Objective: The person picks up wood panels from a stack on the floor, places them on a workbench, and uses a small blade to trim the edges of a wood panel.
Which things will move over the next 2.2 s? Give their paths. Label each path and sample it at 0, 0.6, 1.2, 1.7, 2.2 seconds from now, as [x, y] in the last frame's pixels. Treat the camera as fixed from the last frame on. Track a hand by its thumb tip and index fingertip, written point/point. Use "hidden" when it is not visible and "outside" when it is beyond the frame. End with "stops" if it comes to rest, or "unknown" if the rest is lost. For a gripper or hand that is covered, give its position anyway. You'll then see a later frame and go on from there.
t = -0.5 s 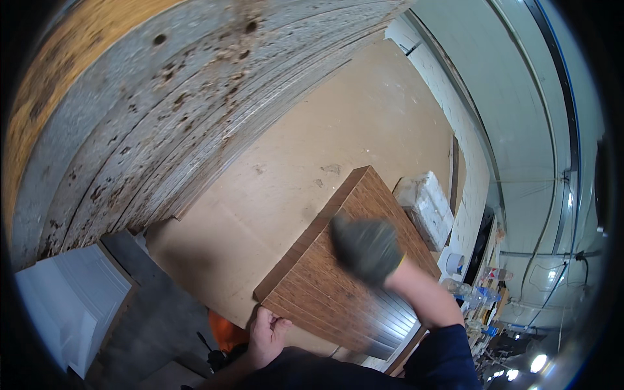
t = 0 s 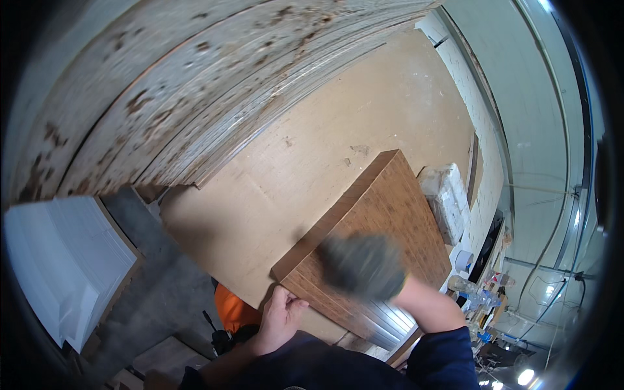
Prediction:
small dark trimming blade: [319, 247] [341, 225] [358, 196] [398, 142] [373, 157]
left hand: [305, 300]/[296, 293] [308, 298]/[297, 295] [307, 296]/[296, 290] [318, 307]/[300, 296] [320, 306]/[301, 297]
right hand: [336, 261]/[329, 247] [326, 271]/[325, 250] [364, 235]/[362, 212] [413, 156]/[405, 144] [390, 177]/[380, 158]

